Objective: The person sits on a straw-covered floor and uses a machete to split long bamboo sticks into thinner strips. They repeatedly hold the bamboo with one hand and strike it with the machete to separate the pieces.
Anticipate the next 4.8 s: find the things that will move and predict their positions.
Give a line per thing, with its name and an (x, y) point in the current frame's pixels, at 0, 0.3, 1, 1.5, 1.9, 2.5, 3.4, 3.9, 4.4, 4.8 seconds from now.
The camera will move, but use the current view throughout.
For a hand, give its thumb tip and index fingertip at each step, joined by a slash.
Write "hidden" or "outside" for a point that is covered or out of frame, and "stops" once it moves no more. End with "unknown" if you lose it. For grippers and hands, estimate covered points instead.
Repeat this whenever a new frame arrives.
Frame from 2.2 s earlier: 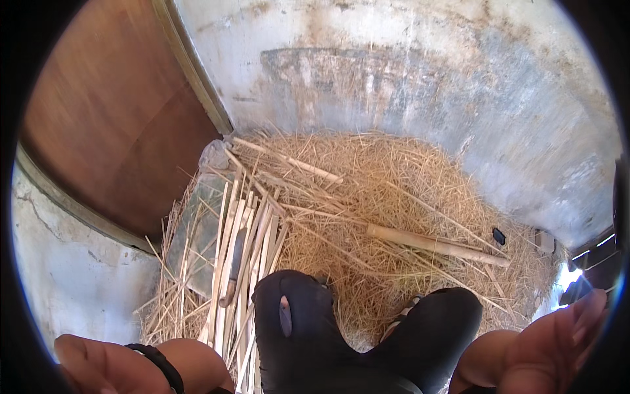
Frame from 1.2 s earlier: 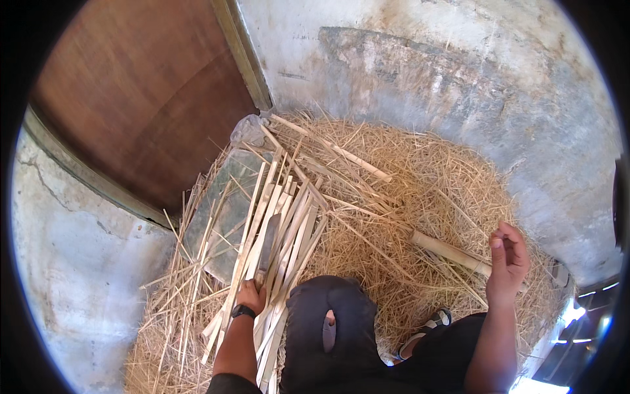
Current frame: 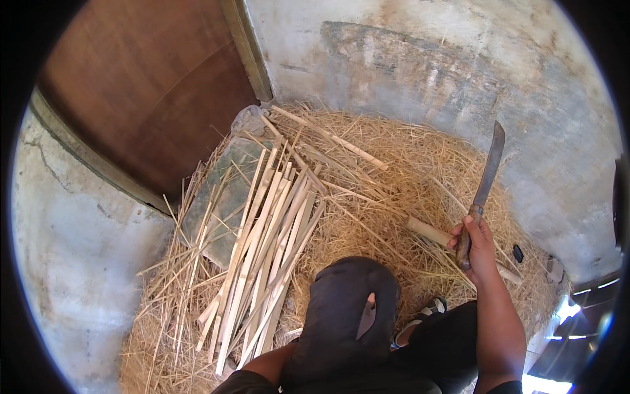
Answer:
machete with wooden handle: (483, 189) (485, 190) (489, 179) (495, 166) (510, 140) (500, 138) (453, 150) (445, 144) (434, 170) (432, 177)
long flat bamboo strip: hidden hidden hidden (246, 273) (182, 246) (273, 180) (377, 174) (373, 174) (399, 188) (402, 193)
left hand: (314, 327)/(314, 328) (317, 333)/(316, 334) (270, 305)/(263, 301) (248, 283)/(243, 282) (192, 264)/(177, 244) (270, 197)/(270, 182) (371, 180)/(365, 177) (372, 182)/(357, 193) (399, 194)/(378, 204) (400, 199)/(380, 207)
right hand: (468, 217)/(465, 222) (467, 223)/(464, 227) (470, 210)/(467, 214) (475, 195)/(472, 194) (494, 197)/(492, 198) (497, 197)/(497, 191) (467, 206)/(478, 187) (459, 205)/(472, 187) (469, 215)/(478, 208) (476, 216)/(484, 210)

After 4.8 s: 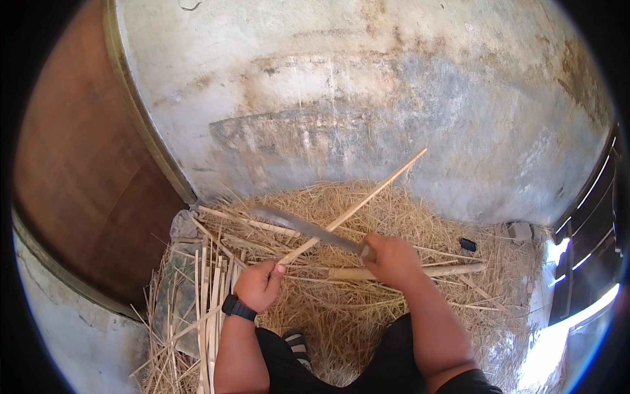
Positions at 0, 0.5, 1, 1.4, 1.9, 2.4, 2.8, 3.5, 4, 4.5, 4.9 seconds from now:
machete with wooden handle: (320, 233) (367, 186) (352, 187) (346, 198) (303, 246) (338, 198) (336, 198) (388, 176) (382, 180) (355, 219) (303, 249)
long flat bamboo strip: (286, 260) (277, 261) (282, 259) (282, 260) (282, 260) (286, 265) (283, 262) (304, 250) (265, 253) (288, 253) (291, 263)
left hand: (283, 266)/(275, 276) (277, 266)/(271, 271) (282, 265)/(275, 270) (285, 267)/(273, 274) (287, 270)/(271, 277) (299, 280)/(281, 283) (295, 278)/(276, 282) (305, 258)/(289, 262) (288, 252)/(276, 252) (294, 257)/(279, 261) (293, 271)/(279, 277)
right hand: (371, 250)/(377, 242) (385, 237)/(387, 230) (376, 240)/(379, 234) (371, 248)/(372, 238) (362, 253)/(365, 246) (362, 247)/(365, 242) (364, 246)/(367, 240) (381, 232)/(388, 233) (379, 237)/(386, 235) (367, 246)/(373, 240) (355, 259)/(359, 251)

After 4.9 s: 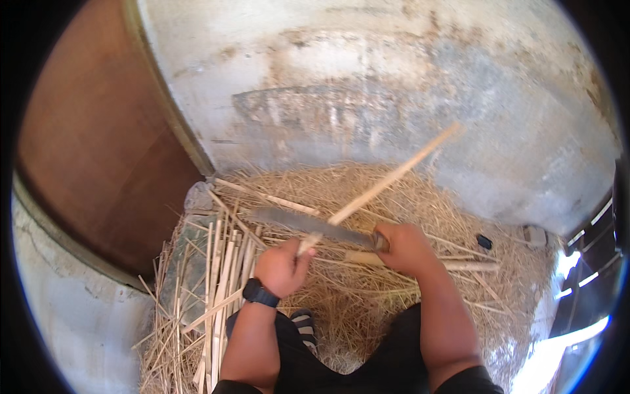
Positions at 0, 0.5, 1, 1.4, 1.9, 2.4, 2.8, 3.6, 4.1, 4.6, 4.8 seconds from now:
machete with wooden handle: (323, 229) (364, 188) (414, 162) (411, 169) (409, 168) (380, 193) (414, 162) (320, 228) (363, 180) (320, 227) (382, 169)
long flat bamboo strip: (310, 242) (295, 242) (303, 239) (301, 242) (308, 244) (305, 231) (294, 238) (305, 252) (302, 249) (309, 248) (308, 249)
left hand: (311, 251)/(296, 256) (301, 251)/(288, 257) (306, 249)/(291, 257) (304, 251)/(288, 257) (314, 254)/(296, 259) (316, 236)/(305, 235) (310, 239)/(309, 234) (319, 266)/(298, 267) stops
right hand: (376, 243)/(379, 235) (395, 229)/(399, 221) (410, 213)/(413, 212) (409, 215)/(412, 209) (404, 216)/(409, 211) (395, 222)/(404, 219) (405, 216)/(412, 218) (373, 240)/(379, 233) (385, 230)/(385, 224) (377, 237)/(381, 229) (391, 224)/(394, 220)

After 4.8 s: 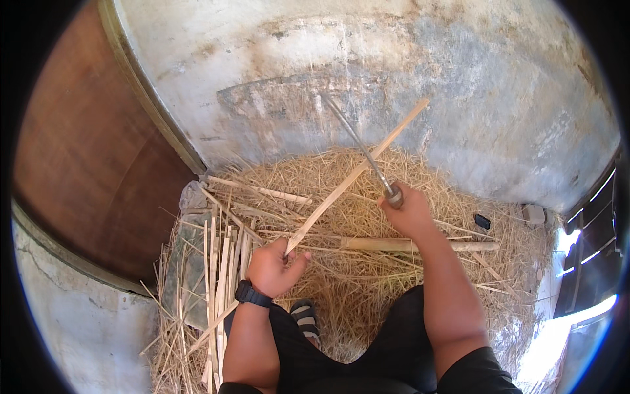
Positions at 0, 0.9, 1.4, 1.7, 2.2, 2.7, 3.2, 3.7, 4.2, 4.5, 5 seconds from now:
machete with wooden handle: (365, 152) (313, 210) (341, 190) (317, 212) (322, 197) (330, 193) (298, 220) (352, 167) (348, 171) (370, 151) (339, 182)
left hand: (306, 254)/(288, 260) (307, 254)/(287, 259) (311, 259)/(289, 263) (309, 261)/(288, 265) (309, 258)/(289, 260) (305, 261)/(285, 265) (303, 261)/(284, 265) (303, 259)/(283, 262) (299, 253)/(280, 259) (289, 244)/(278, 257) (295, 245)/(286, 245)
right hand: (379, 207)/(382, 203) (361, 233)/(364, 219) (364, 224)/(375, 220) (363, 231)/(372, 222) (360, 231)/(368, 223) (364, 218)/(369, 214) (356, 226)/(358, 221) (377, 210)/(380, 206) (382, 217)/(385, 209) (391, 207)/(394, 201) (378, 220)/(381, 210)

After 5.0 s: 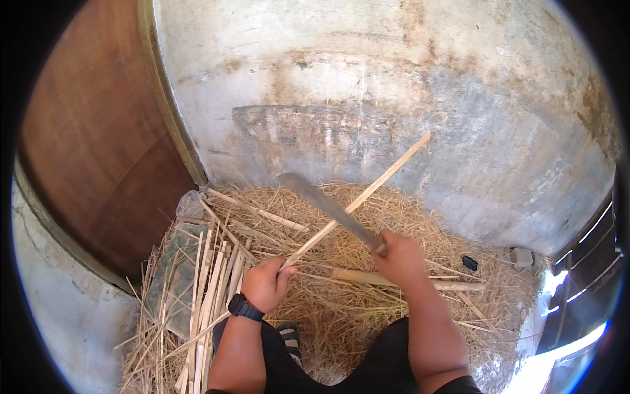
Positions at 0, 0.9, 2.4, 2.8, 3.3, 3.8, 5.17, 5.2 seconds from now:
machete with wooden handle: (341, 216) (308, 251) (361, 203) (386, 216) (306, 249) (313, 249) (304, 247) (301, 246)
long flat bamboo strip: (292, 259) (292, 261) (302, 263) (294, 266) (297, 269) (299, 270) (303, 266) (302, 264)
left hand: (294, 269)/(285, 268) (288, 266)/(282, 265) (295, 267)/(285, 275) (297, 272)/(283, 278) (301, 278)/(288, 279) (303, 277)/(288, 281) (312, 285)/(294, 279) (312, 284)/(294, 278)
right hand: (373, 255)/(377, 245) (363, 261)/(366, 253) (365, 250)/(376, 249) (372, 243)/(381, 244) (355, 268)/(364, 260) (355, 270)/(365, 264) (352, 266)/(351, 259) (350, 267)/(349, 259)

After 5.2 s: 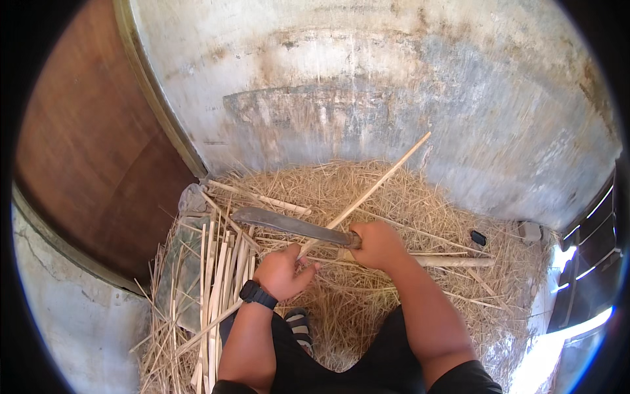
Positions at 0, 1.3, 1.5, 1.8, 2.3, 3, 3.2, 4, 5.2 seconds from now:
machete with wooden handle: (303, 229) (336, 195) (310, 222) (301, 236) (313, 228) (316, 224) (318, 220) (311, 236) (336, 205)
left hand: (317, 268)/(298, 263) (310, 262)/(291, 260) (311, 262)/(291, 261) (313, 263)/(294, 261) (310, 262)/(289, 262) (312, 262)/(292, 255) (313, 261)/(293, 253) (313, 267)/(292, 265) (305, 255)/(294, 256)
right hand: (355, 248)/(355, 239) (366, 237)/(371, 231) (358, 242)/(367, 237) (355, 248)/(363, 240) (359, 247)/(367, 241) (369, 245)/(375, 239) (363, 247)/(371, 240) (359, 249)/(369, 240) (366, 238)/(377, 235)

